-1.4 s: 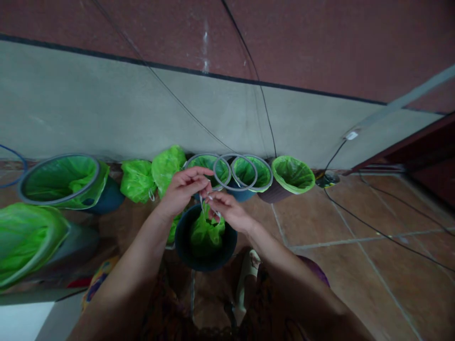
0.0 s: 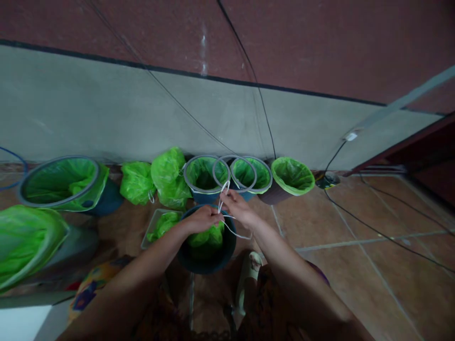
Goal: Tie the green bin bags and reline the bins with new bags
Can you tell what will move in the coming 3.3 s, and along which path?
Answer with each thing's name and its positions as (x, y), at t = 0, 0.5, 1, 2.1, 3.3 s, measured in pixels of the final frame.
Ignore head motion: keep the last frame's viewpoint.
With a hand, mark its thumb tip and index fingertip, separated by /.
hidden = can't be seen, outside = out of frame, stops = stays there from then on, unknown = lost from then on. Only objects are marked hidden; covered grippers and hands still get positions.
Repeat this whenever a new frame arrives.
left hand: (223, 218)/(221, 227) (210, 213)/(212, 218) (212, 210)/(218, 214) (210, 204)/(209, 213) (213, 212)/(212, 214)
right hand: (220, 196)/(220, 197) (218, 226)/(220, 232) (213, 214)/(211, 209) (225, 209)/(227, 217) (218, 209)/(219, 214)

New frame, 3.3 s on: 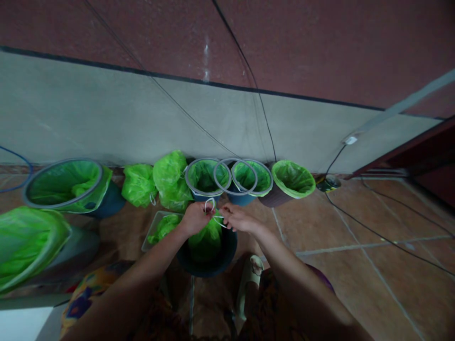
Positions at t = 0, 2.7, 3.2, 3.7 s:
filled green drawstring bin bag: (205, 241) (208, 239) (200, 250) (205, 243)
left hand: (215, 214)/(213, 217) (218, 221)/(221, 212) (207, 202)/(211, 213) (209, 221)/(215, 208)
right hand: (220, 211)/(220, 216) (217, 202)/(217, 211) (208, 224)/(204, 203) (215, 202)/(214, 207)

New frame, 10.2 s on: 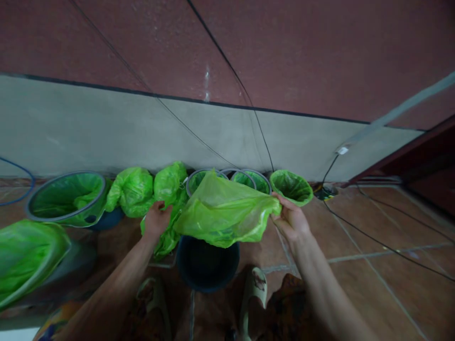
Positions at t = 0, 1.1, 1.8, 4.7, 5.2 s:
empty green bin bag: (226, 210) (213, 219) (224, 207) (209, 265) (207, 261)
left hand: (175, 206)/(171, 204) (183, 200)/(186, 198) (191, 209)/(190, 200) unknown
right hand: (275, 197)/(272, 196) (250, 206)/(247, 202) (276, 197)/(270, 192) (219, 279)/(221, 271) unknown

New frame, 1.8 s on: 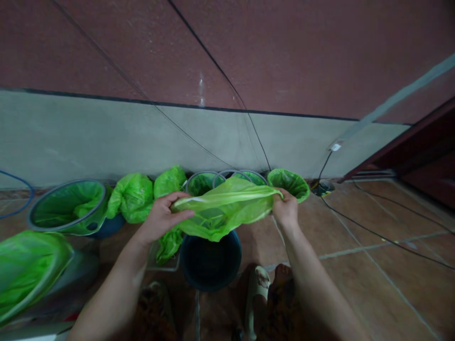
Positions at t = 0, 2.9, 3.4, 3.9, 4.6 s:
empty green bin bag: (224, 207) (212, 264) (210, 260) (208, 256) (236, 246)
right hand: (273, 194)/(268, 189) (223, 276)/(224, 269) unknown

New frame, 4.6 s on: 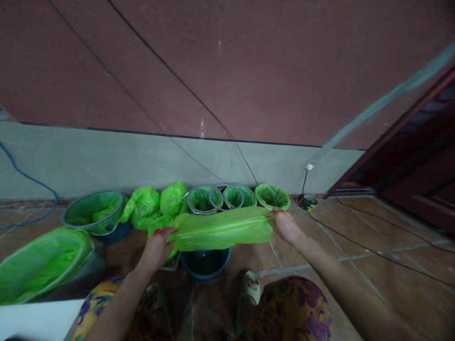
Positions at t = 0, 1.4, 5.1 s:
empty green bin bag: (222, 229) (218, 251) (201, 246)
left hand: (174, 242)/(179, 232) (168, 254)/(174, 244) unknown
right hand: (271, 222)/(265, 221) (273, 216)/(261, 224) (205, 235)/(207, 239)

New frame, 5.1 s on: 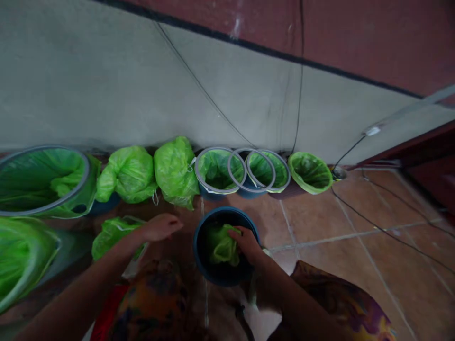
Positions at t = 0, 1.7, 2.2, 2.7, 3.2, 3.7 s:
empty green bin bag: (223, 244) (235, 255) (236, 258) (232, 261) (232, 252) (228, 255)

